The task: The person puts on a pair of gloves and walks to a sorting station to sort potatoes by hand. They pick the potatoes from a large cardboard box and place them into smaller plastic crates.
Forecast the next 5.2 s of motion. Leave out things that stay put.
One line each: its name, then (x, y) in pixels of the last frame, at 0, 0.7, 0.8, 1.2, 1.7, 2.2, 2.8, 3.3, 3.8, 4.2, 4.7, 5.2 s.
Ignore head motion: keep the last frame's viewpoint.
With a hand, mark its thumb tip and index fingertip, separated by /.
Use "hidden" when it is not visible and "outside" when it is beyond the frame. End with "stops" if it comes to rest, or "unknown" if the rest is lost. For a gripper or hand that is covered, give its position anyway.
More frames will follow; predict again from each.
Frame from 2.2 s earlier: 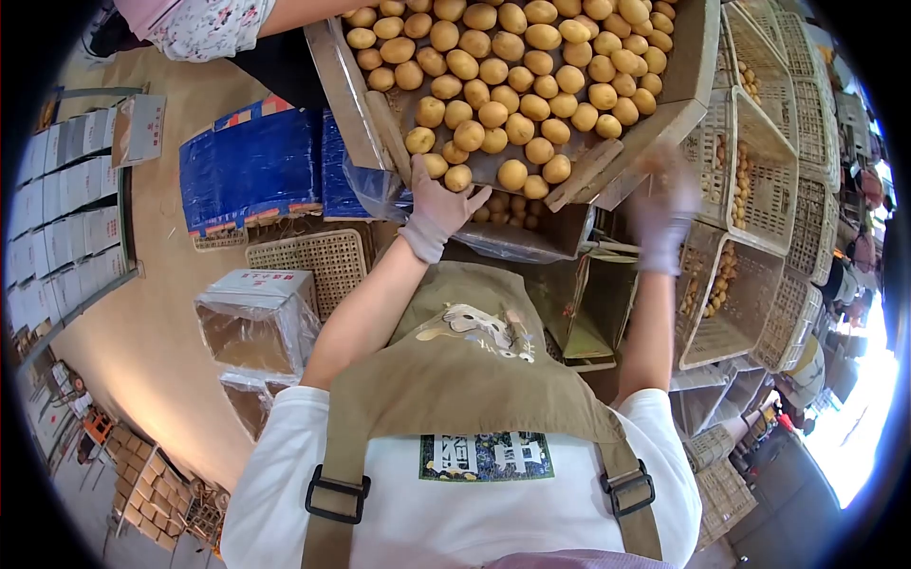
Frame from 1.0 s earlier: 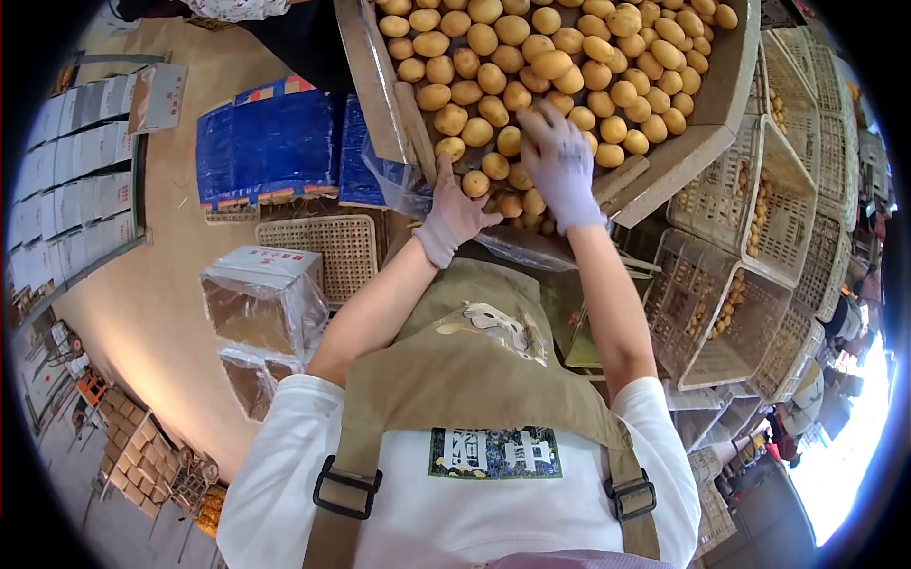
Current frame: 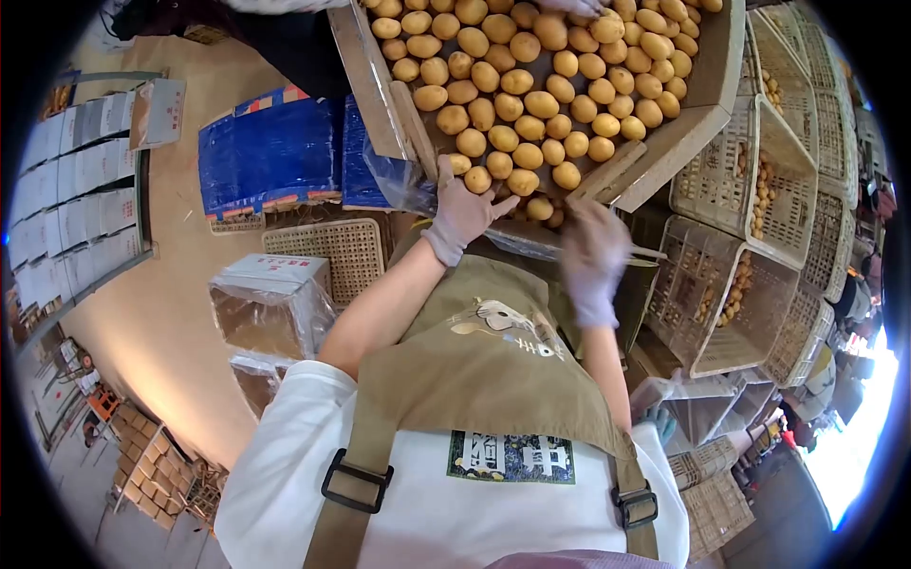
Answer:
yellow potato: hidden (498, 109) (501, 109) (656, 280) hidden hidden hidden hidden hidden hidden hidden hidden
oblong yellow potato: hidden hidden hidden hidden (452, 86) (592, 177) hidden hidden hidden hidden hidden hidden
handful of yellow potatoes: hidden hidden hidden hidden hidden hidden hidden (594, 60) (590, 64) (657, 185) hidden hidden
left hand: (440, 155)/(486, 147) (449, 149)/(478, 149) (445, 148)/(481, 151) (442, 146)/(488, 136) (445, 149)/(502, 146) (444, 149)/(498, 137) (448, 150)/(493, 145) (449, 153)/(493, 150) (450, 155)/(492, 151) (449, 155)/(492, 152) (470, 173)/(485, 168) (455, 160)/(474, 159)
right hand: (574, 230)/(576, 204) (505, 139)/(502, 113) (499, 135)/(488, 116) (642, 287)/(652, 260) (455, 111)/(459, 90) (576, 198)/(578, 180) (599, 137)/(595, 125) (586, 71)/(594, 51) (585, 87)/(576, 52) (636, 192)/(659, 170) (570, 205)/(580, 171) (532, 158)/(549, 128)

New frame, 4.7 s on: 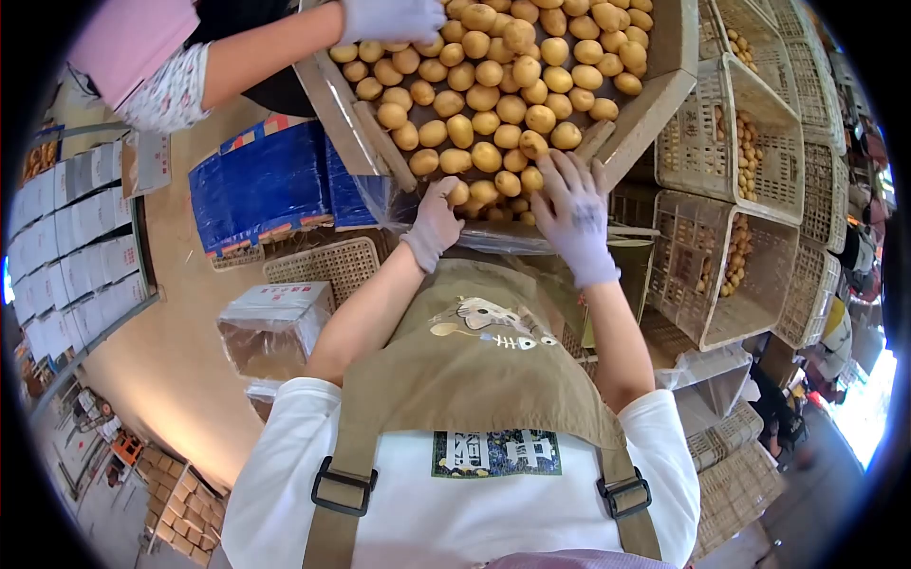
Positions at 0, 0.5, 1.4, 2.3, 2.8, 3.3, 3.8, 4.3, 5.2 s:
left hand: (446, 178)/(462, 172) (429, 169)/(448, 164) (416, 160)/(460, 153) (466, 195)/(455, 165) (411, 156)/(463, 150) (421, 158)/(455, 152) (415, 153)/(459, 151) (414, 151)/(464, 149) (406, 150)/(464, 132)
right hand: (541, 194)/(546, 159) (500, 154)/(512, 123) (486, 200)/(484, 169) (514, 166)/(517, 152) (451, 158)/(442, 120) (520, 150)/(522, 135) (535, 101)/(538, 80) (525, 113)/(523, 81) (576, 71)/(590, 31)

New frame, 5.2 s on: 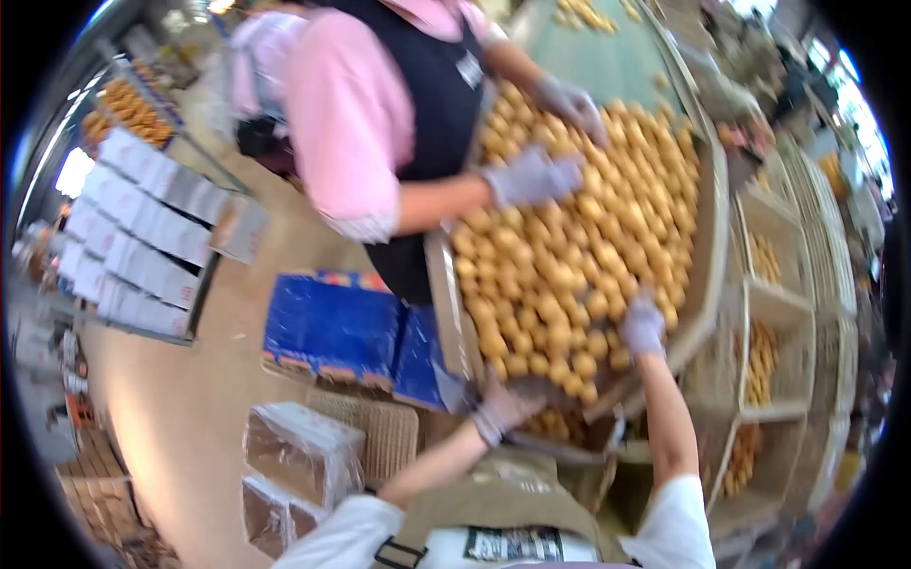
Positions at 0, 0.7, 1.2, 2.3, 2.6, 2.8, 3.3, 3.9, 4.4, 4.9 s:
large round yellow potato: hidden hidden hidden hidden hidden hidden (545, 330) (549, 326) (606, 367) (775, 485)
left hand: (489, 360)/(534, 357) (492, 364)/(536, 370) (493, 359)/(537, 369) (503, 376)/(520, 375) (501, 366)/(519, 371) (505, 375)/(517, 375) (498, 367)/(524, 366) (498, 365)/(527, 362) (504, 367)/(533, 365) (507, 368)/(533, 366)
right hand: (626, 317)/(642, 282) (648, 435)/(678, 419) (575, 439)/(579, 422) (560, 388)/(567, 369) (552, 381)/(554, 361) (523, 375)/(521, 352) (534, 349)/(536, 336) (556, 331)/(547, 313) (586, 375)/(606, 344) (762, 431)/(807, 430)

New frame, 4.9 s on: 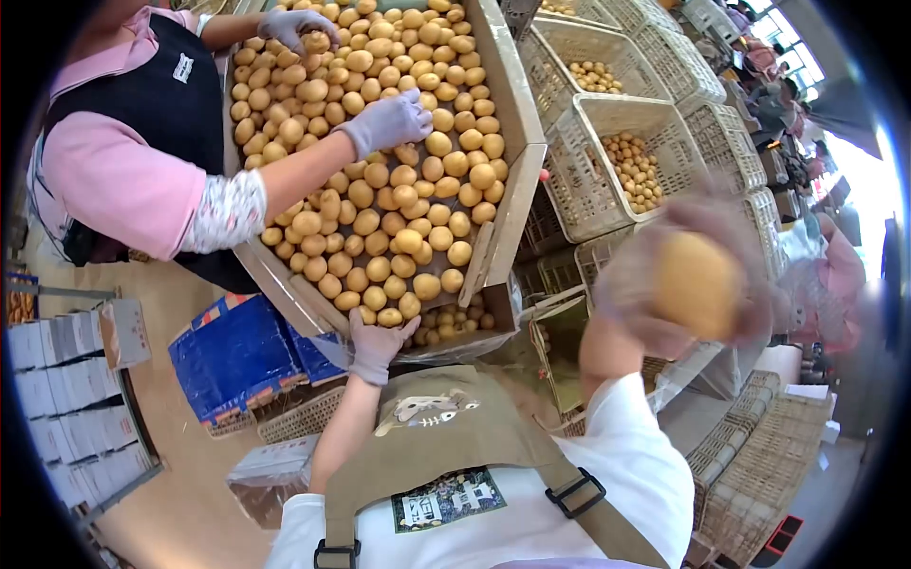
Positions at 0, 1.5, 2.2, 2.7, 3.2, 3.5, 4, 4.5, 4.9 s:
handful of yellow potatoes: hidden hidden hidden (390, 180) (404, 194) (515, 270) hidden hidden hidden
right hand: (629, 225)/(700, 199) (415, 312)/(411, 297) (550, 185)/(552, 159) (400, 185)/(373, 178) (410, 199)/(383, 189) (498, 290)/(503, 266) (404, 252)/(413, 233) (394, 269)/(406, 239) (366, 289)/(358, 264)

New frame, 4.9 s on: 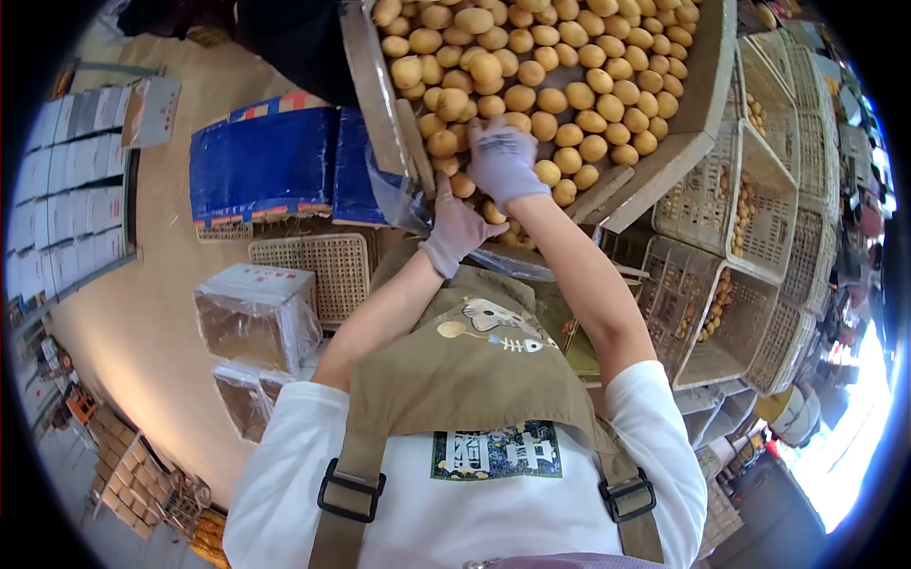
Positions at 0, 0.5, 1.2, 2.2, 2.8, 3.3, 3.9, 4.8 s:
left hand: (439, 168)/(482, 168) (437, 165)/(492, 170) (448, 165)/(492, 160) (445, 164)/(489, 159) (453, 184)/(482, 183) (460, 161)/(497, 158) (512, 208)/(493, 172) (455, 166)/(480, 168)
right hand: (476, 156)/(480, 126) (478, 178)/(482, 138) (571, 196)/(582, 168) (664, 183)/(688, 155) (559, 189)/(562, 166) (562, 197)/(561, 171) (537, 210)/(539, 184) (520, 193)/(524, 166)

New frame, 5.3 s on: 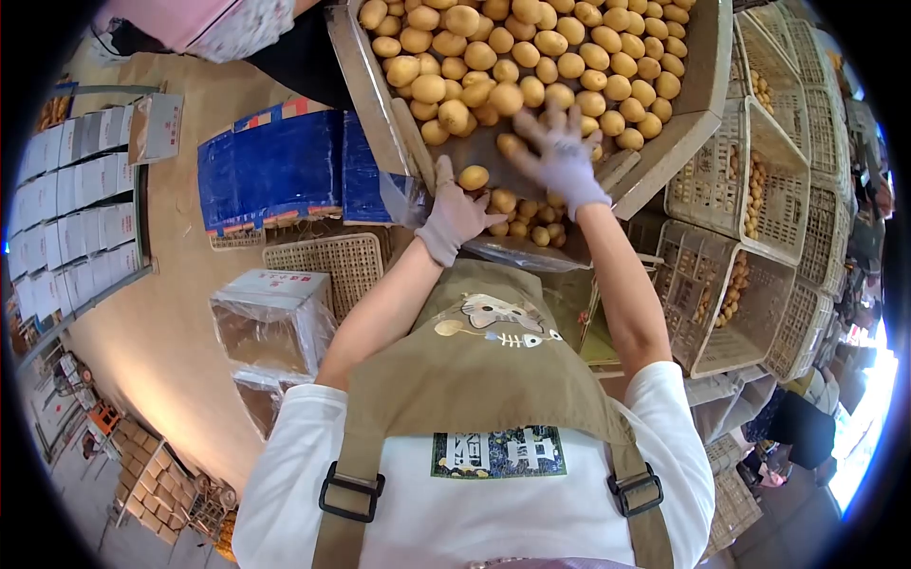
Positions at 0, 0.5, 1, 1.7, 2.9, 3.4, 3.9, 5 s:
left hand: (447, 157)/(485, 162) (482, 198)/(486, 183) (450, 164)/(489, 163) (453, 157)/(495, 159) (457, 164)/(481, 168) (446, 164)/(480, 168) (461, 170)/(474, 166) (471, 173)/(491, 171)
right hand: (511, 153)/(521, 115) (497, 173)/(497, 151) (530, 166)/(529, 132) (508, 180)/(501, 169) (554, 177)/(554, 152) (553, 143)/(553, 126) (530, 179)/(519, 149) (519, 175)/(511, 147)

